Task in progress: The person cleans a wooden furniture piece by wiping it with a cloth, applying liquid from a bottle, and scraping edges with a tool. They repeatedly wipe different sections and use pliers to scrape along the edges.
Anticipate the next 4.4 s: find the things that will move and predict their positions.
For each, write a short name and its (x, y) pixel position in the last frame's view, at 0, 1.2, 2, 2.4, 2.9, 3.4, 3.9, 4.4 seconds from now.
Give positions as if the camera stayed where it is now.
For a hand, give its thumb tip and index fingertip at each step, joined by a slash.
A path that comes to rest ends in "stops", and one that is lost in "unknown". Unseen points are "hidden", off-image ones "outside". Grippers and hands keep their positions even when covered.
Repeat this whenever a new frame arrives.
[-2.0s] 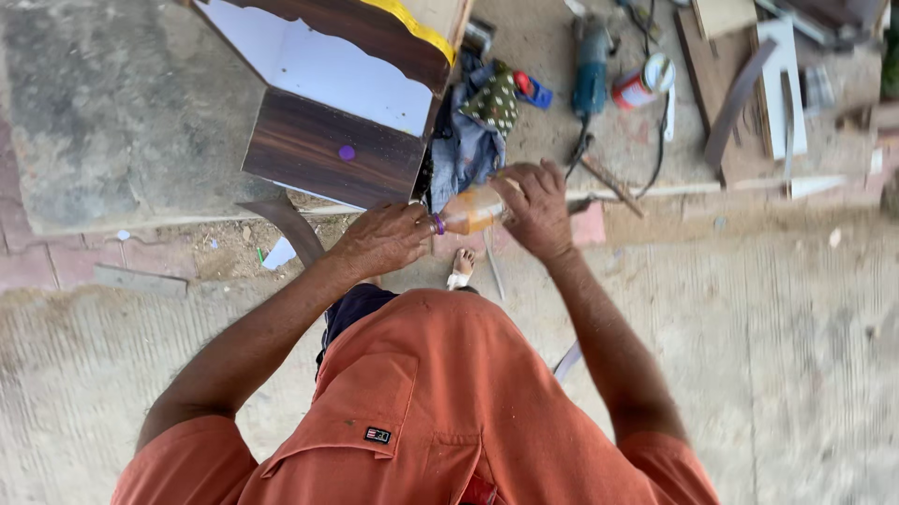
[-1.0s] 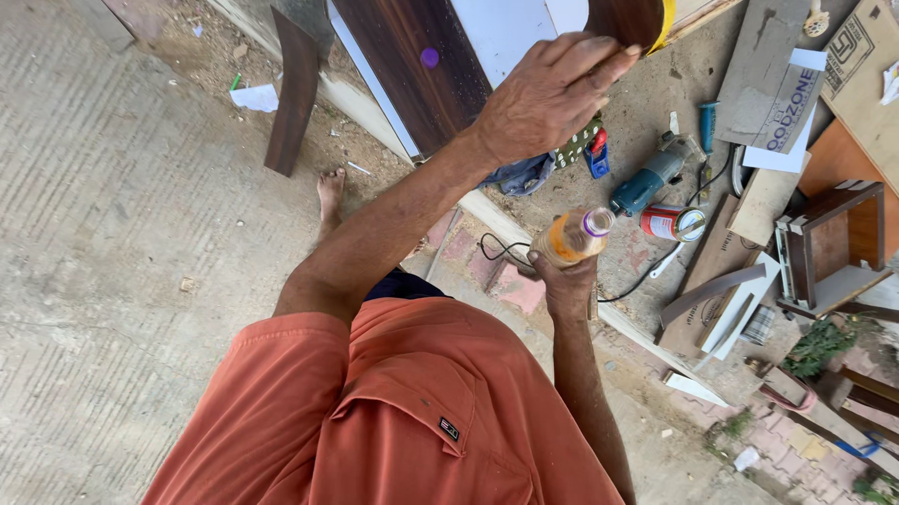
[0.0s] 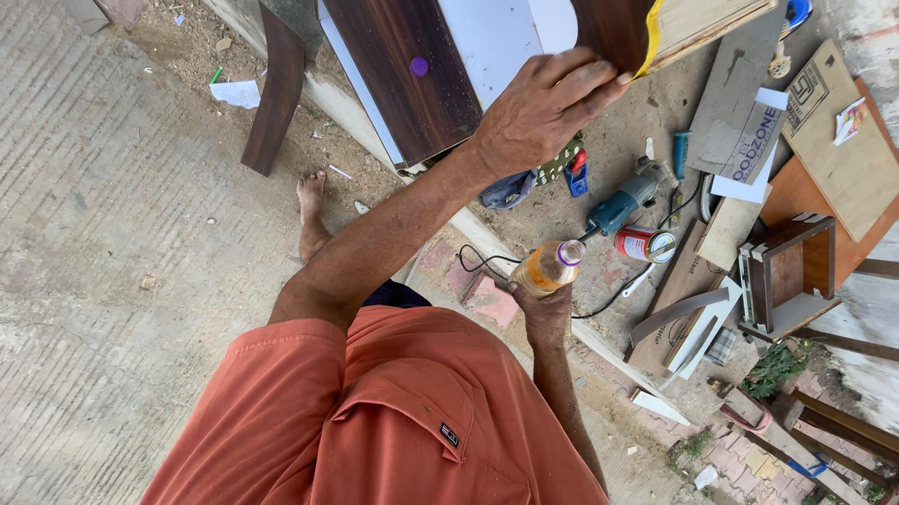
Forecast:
clear plastic bottle with orange label: (549, 268) (554, 264) (560, 265) (559, 261) (563, 260) stops
left hand: (588, 111)/(623, 79) (554, 126)/(580, 96) (571, 101)/(565, 92) (573, 98)/(571, 96) (575, 101)/(574, 98) (568, 113)/(569, 98) (566, 142)/(577, 99) (571, 107)/(569, 96)

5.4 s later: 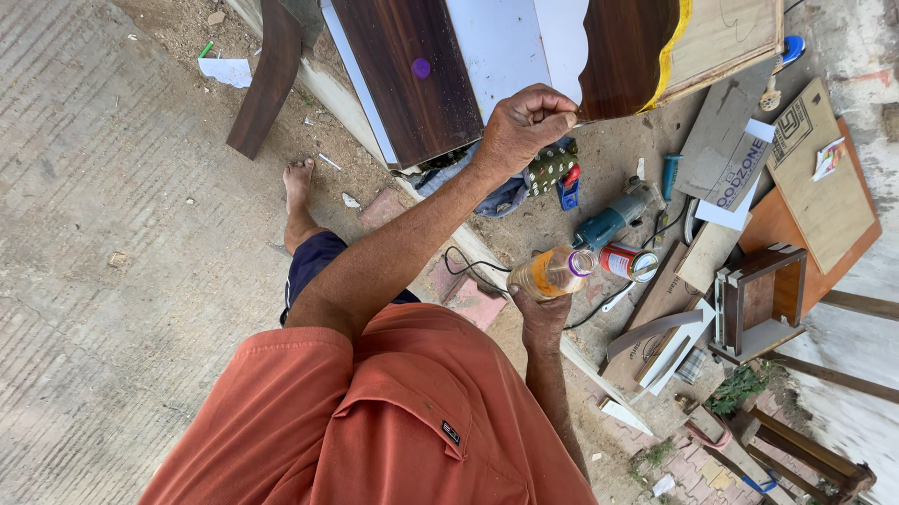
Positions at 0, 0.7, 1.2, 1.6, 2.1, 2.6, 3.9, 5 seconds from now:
clear plastic bottle with orange label: (553, 274) (555, 278) (557, 277) (555, 276) (556, 273) (555, 248) (464, 234) (452, 215)
left hand: (569, 120)/(571, 114) (574, 122)/(574, 116) (588, 122)/(579, 116) (595, 120)/(577, 114) (536, 93)/(530, 93) outside outside outside
right hand: (511, 287)/(544, 262) (513, 292)/(547, 266) (516, 290)/(549, 264) (513, 289)/(548, 264) (515, 287)/(549, 259) (508, 261)/(542, 235) (420, 239)/(455, 219) (404, 212)/(453, 196)

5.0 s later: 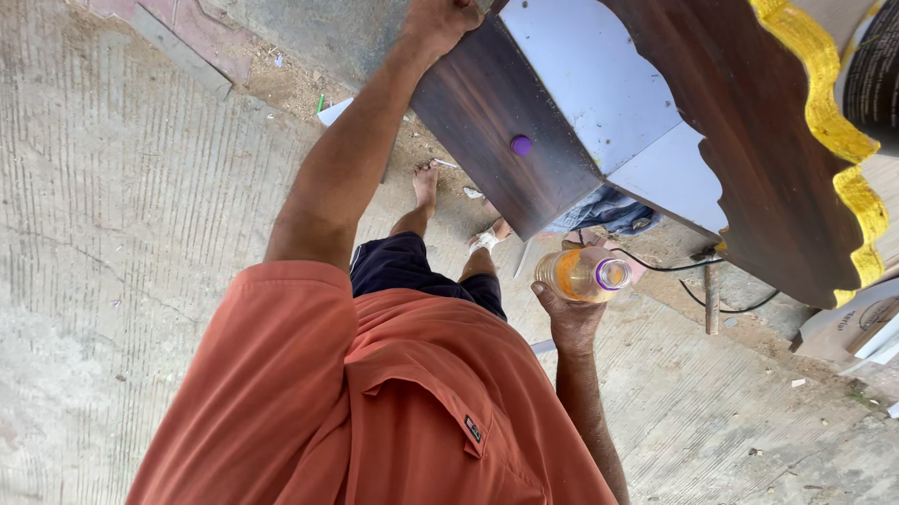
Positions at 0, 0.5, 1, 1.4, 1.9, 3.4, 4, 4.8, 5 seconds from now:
clear plastic bottle with orange label: (582, 275) (576, 272) (582, 272) (577, 261) (580, 263) (633, 321) (648, 323) stops
left hand: (468, 20)/(457, 23) (483, 8)/(477, 8) (455, 33)/(451, 28) (412, 73)/(419, 73) (422, 67)/(425, 64) (528, 214)/(548, 170) (536, 206)/(554, 167) (545, 199)/(559, 159) (551, 198)/(565, 160)
right hand: (533, 284)/(578, 248) (530, 283)/(571, 249) (536, 281)/(579, 247) (529, 274)/(574, 239) (532, 273)/(579, 240) (589, 323)/(634, 302) (603, 325)/(646, 302) (608, 329)/(649, 307) (611, 328)/(655, 304)

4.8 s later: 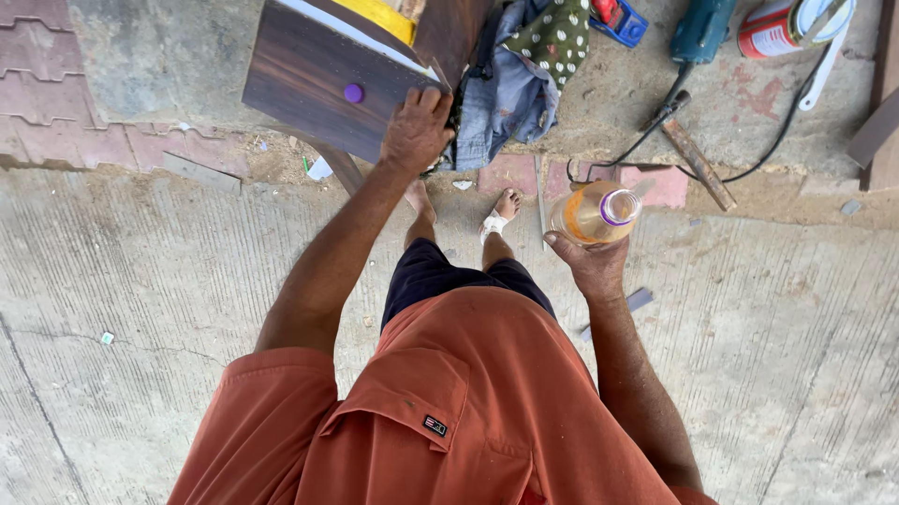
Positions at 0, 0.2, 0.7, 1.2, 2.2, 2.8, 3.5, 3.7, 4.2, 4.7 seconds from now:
clear plastic bottle with orange label: (597, 213) (596, 211) (602, 216) (661, 229) (570, 225) (633, 213) (585, 211) (591, 201) (578, 212) (563, 215)
blue-grey rag with green dotted part: (517, 81) (517, 81) (517, 81) (540, 121) (297, 146) (397, 188) (393, 127) (424, 187) (324, 130) (341, 115)
purple bottle cap: (354, 93) (354, 93) (354, 93) (354, 93) (379, 106) hidden hidden hidden hidden hidden
left hand: (453, 142)/(445, 98) (455, 137)/(447, 96) (483, 138)/(476, 128) (537, 161)/(535, 142) (416, 111)/(395, 91) (395, 133)/(388, 115) (424, 98)/(404, 86) (480, 216)/(491, 199) (353, 91)/(339, 82) (403, 92)/(385, 45)
right hand: (547, 237)/(587, 197) (547, 234)/(590, 191) (552, 237)/(593, 195) (605, 248)/(655, 201) (518, 242)/(571, 194) (577, 232)/(621, 188) (535, 234)/(589, 179) (536, 222)/(591, 166) (522, 233)/(580, 178) (505, 233)/(566, 180)

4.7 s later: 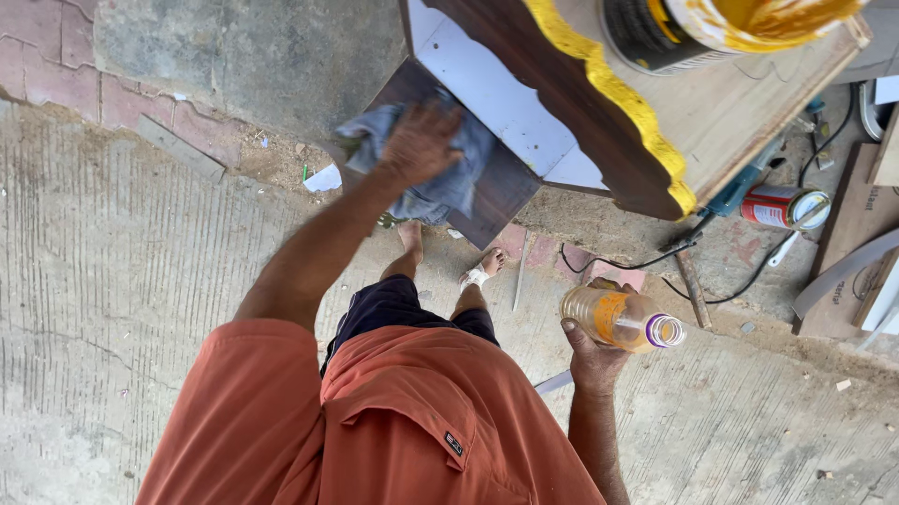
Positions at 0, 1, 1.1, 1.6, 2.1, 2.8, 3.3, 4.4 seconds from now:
clear plastic bottle with orange label: (620, 318) (541, 285) (527, 285) (518, 279) (521, 279) (508, 254) (514, 261) (548, 295)
blue-grey rag with green dotted part: (419, 166) (433, 229) (471, 259) (510, 253) (559, 256) (523, 233) (517, 235) (530, 251)
left hand: (478, 160)/(472, 115) (456, 218)/(447, 199) (490, 237)/(492, 225) (490, 226)/(497, 224) (464, 262)/(478, 259) (457, 246)/(490, 237) (469, 156)/(471, 116) (432, 104)/(429, 82)
right hand: (564, 321)/(624, 288) (501, 295)/(542, 250) (491, 304)/(539, 248) (496, 306)/(529, 266) (537, 306)/(554, 265) (487, 276)/(516, 237) (489, 279)/(523, 244) (515, 307)/(552, 279)

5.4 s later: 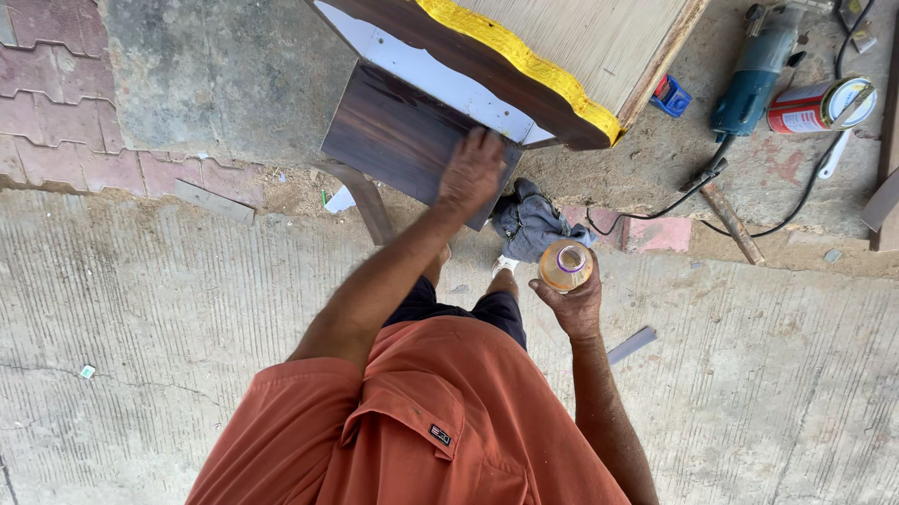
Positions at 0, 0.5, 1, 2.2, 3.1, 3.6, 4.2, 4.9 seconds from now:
clear plastic bottle with orange label: (566, 265) (558, 260) (563, 288) (627, 272) (569, 257) (530, 245) (546, 275) (560, 266)
blue-grey rag with green dotted part: (531, 222) (530, 220) (534, 246) (527, 293) (489, 265) (424, 249) (352, 154) (364, 154)
left hand: (480, 148)/(482, 131) (504, 185)/(507, 162) (558, 255)/(580, 238) (575, 266)/(571, 254) (542, 256)/(538, 245) (398, 163)/(399, 155) (395, 80)/(388, 70) (453, 130)/(455, 115)
right hand: (530, 285)/(564, 250) (526, 278)/(559, 243) (532, 309)/(560, 261) (649, 290)/(666, 249) (567, 278)/(585, 238) (509, 272)/(531, 225) (516, 296)/(547, 258) (531, 289)/(560, 249)

